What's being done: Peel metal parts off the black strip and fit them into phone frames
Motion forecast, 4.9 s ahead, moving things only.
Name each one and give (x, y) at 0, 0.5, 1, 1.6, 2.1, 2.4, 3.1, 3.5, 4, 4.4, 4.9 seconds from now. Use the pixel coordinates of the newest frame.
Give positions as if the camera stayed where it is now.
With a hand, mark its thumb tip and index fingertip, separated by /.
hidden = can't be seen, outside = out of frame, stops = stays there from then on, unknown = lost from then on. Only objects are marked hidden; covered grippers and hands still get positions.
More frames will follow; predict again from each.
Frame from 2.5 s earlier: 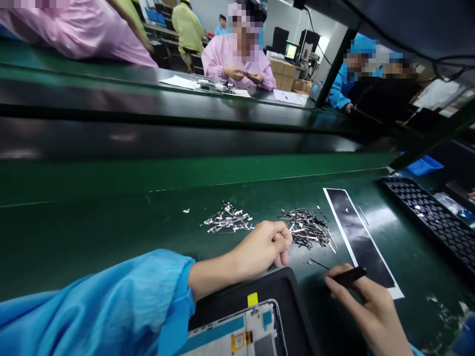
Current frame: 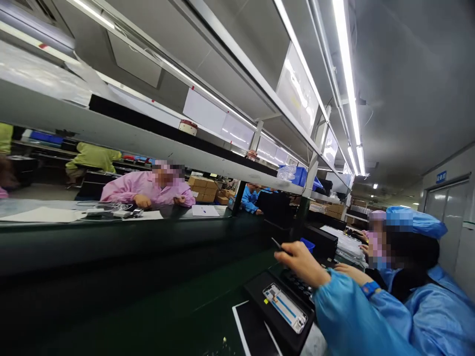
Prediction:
right hand: (273, 256)/(283, 265) outside outside outside outside outside outside outside outside outside outside

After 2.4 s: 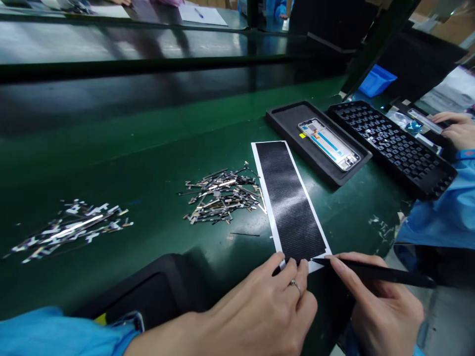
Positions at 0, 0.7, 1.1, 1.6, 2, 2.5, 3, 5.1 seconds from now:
black tweezers: (373, 271) (372, 267) (366, 268) (360, 271) (360, 269) (358, 268) (362, 270) hidden
left hand: (307, 312)/(305, 289) (303, 306)/(305, 291) (285, 267)/(297, 279) (286, 269)/(295, 276) stops
right hand: (335, 266)/(338, 262) (339, 260)/(343, 258) (335, 263)/(338, 260) (322, 267)/(328, 265) stops

